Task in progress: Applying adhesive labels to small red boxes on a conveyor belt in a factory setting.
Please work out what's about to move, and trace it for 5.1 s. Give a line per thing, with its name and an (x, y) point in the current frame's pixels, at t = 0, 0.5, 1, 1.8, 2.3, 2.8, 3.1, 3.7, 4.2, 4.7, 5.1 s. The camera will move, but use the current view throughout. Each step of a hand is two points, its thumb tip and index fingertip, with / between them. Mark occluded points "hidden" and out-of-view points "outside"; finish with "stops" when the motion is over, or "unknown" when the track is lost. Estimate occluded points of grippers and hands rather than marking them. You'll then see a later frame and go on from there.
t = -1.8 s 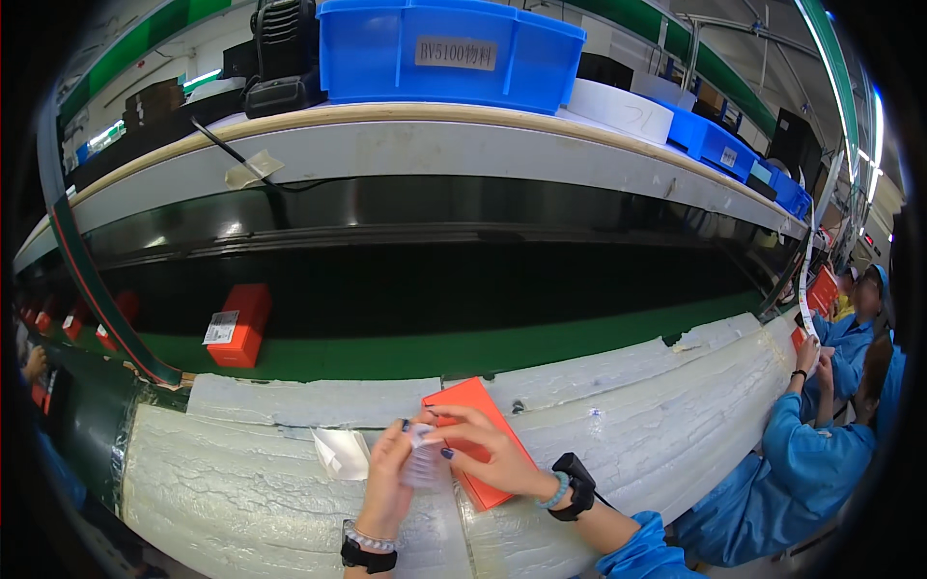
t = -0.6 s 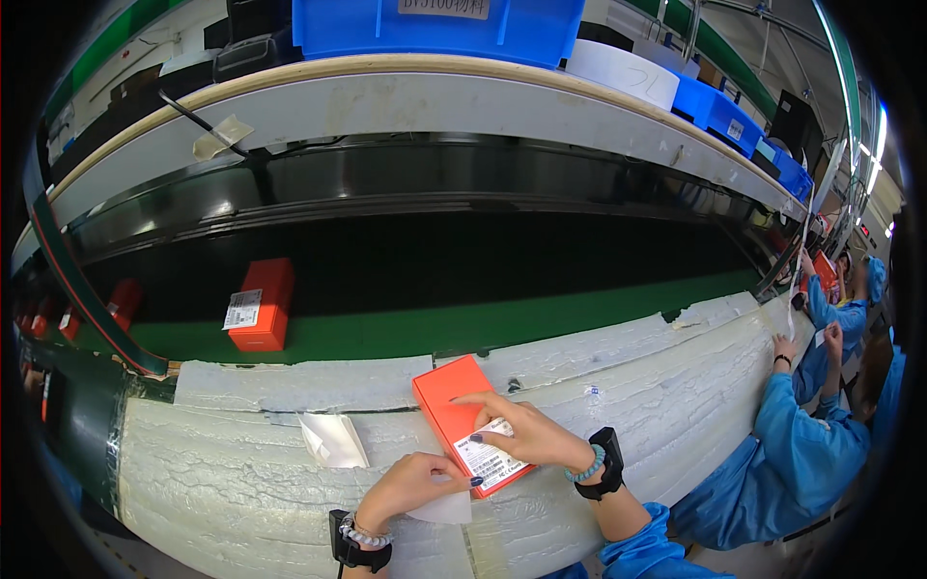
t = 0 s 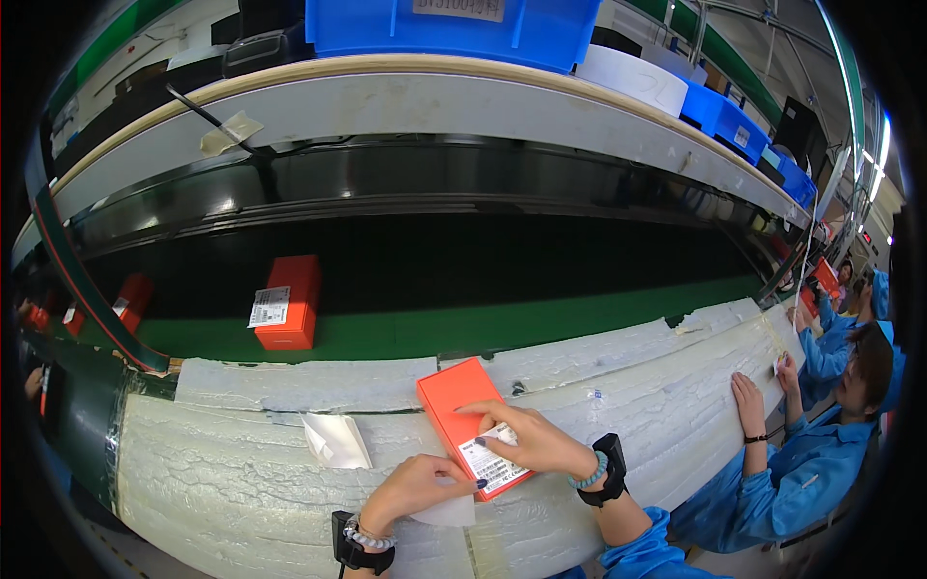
small red box: (474, 427) (475, 434) (646, 383) (785, 391) (785, 391) (785, 391) (785, 391) (785, 391) (785, 391) (785, 391) hidden
small red box: (290, 303) (290, 303) (290, 303) (290, 303) (383, 298) (462, 425) stops
white barcode label: (494, 459) (503, 470) (662, 404) (789, 375) (789, 375) (789, 375) (789, 375) (789, 375) hidden hidden hidden
white barcode label: (269, 307) (269, 307) (269, 307) (269, 307) (361, 310) (433, 484) (436, 514) (427, 497) (414, 455) (495, 434) (486, 452)
white label backing paper: (448, 508) (415, 495) (356, 444) (348, 446) (331, 446) stops
white label backing paper: hidden hidden hidden hidden hidden hidden hidden (457, 455) (426, 433) (432, 491) (450, 510)
left hand: (473, 488)/(464, 487) (425, 478)/(430, 472) (330, 436)/(351, 425) (328, 419)/(321, 395) (387, 416)/(391, 405) (412, 424)/(412, 423) (435, 442)/(433, 445) (439, 440)/(442, 440) (420, 420)/(434, 415) (437, 454)/(436, 457) (467, 483)/(461, 484)
right hand: (486, 443)/(463, 410) (454, 461)/(437, 436) (603, 387)/(597, 371) (424, 386)/(417, 353) (379, 339)/(397, 298) (473, 492)/(471, 443) (485, 487)/(460, 452) (449, 431)/(443, 423) (456, 441)/(435, 421) (515, 416)/(494, 372) (486, 434)/(461, 395)

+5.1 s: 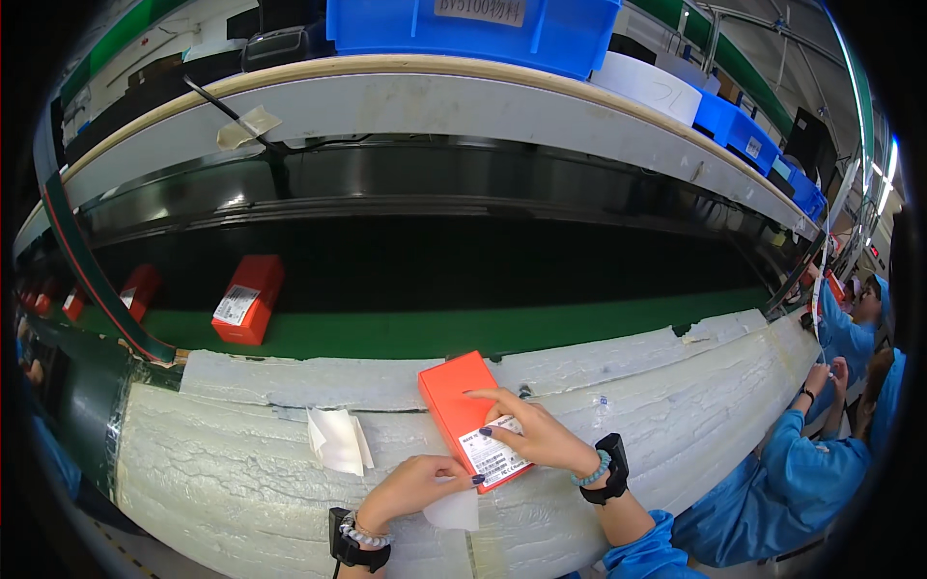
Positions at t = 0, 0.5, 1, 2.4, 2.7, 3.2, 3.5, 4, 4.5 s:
white barcode label: (495, 450) (494, 451) (483, 455) hidden (806, 394) stops
white label backing paper: (453, 508) (457, 509) (456, 508) (457, 430) (457, 430) (447, 422) (450, 427) (444, 429) (428, 433)
left hand: (472, 482)/(465, 483) (474, 483)/(467, 485) (465, 467)/(466, 481) (449, 428)/(441, 404) (443, 422)/(440, 400) (427, 418)/(430, 399) (431, 422)/(431, 401) (434, 427)/(427, 401) (402, 422)/(415, 404)
right hand: (493, 433)/(471, 394) (493, 431)/(471, 397) (488, 445)/(468, 416) (458, 434)/(456, 400) (463, 433)/(465, 400) (463, 424)/(466, 397) (464, 427)/(469, 396) (463, 428)/(468, 399) (451, 437)/(448, 422)

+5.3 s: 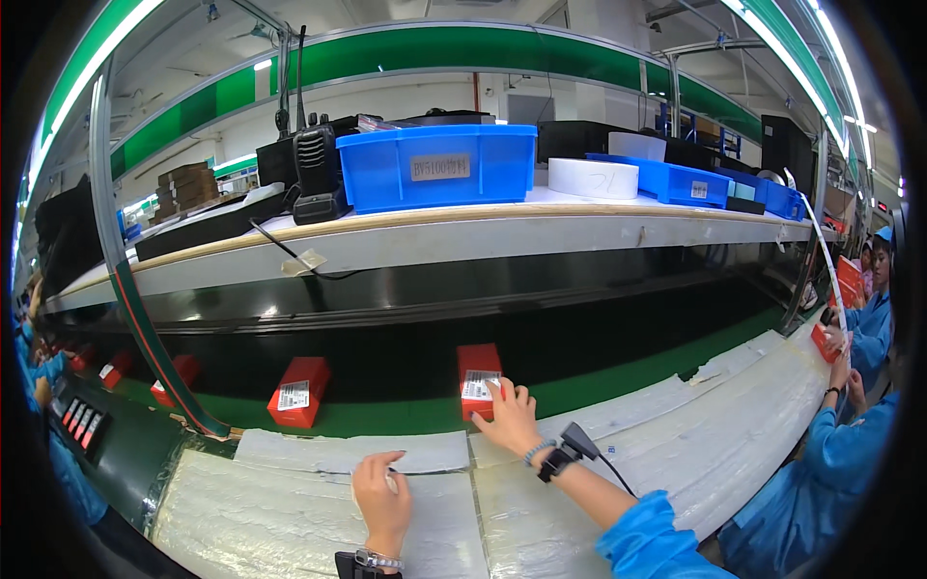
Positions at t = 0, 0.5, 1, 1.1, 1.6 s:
small red box: (481, 381) (500, 418) (507, 475) stops
white barcode label: (479, 385) (497, 424) (502, 511) (509, 522) (528, 524)
white label backing paper: (409, 495) (379, 497) stops
left hand: (395, 475)/(398, 456) (456, 488)/(458, 477) (482, 498)/(477, 508) (485, 502)/(481, 511) (498, 509)/(497, 511)
right hand: (478, 416)/(490, 385) (492, 455)/(510, 415) (524, 554)/(515, 510) (533, 544)/(519, 507) (538, 506)/(524, 477)

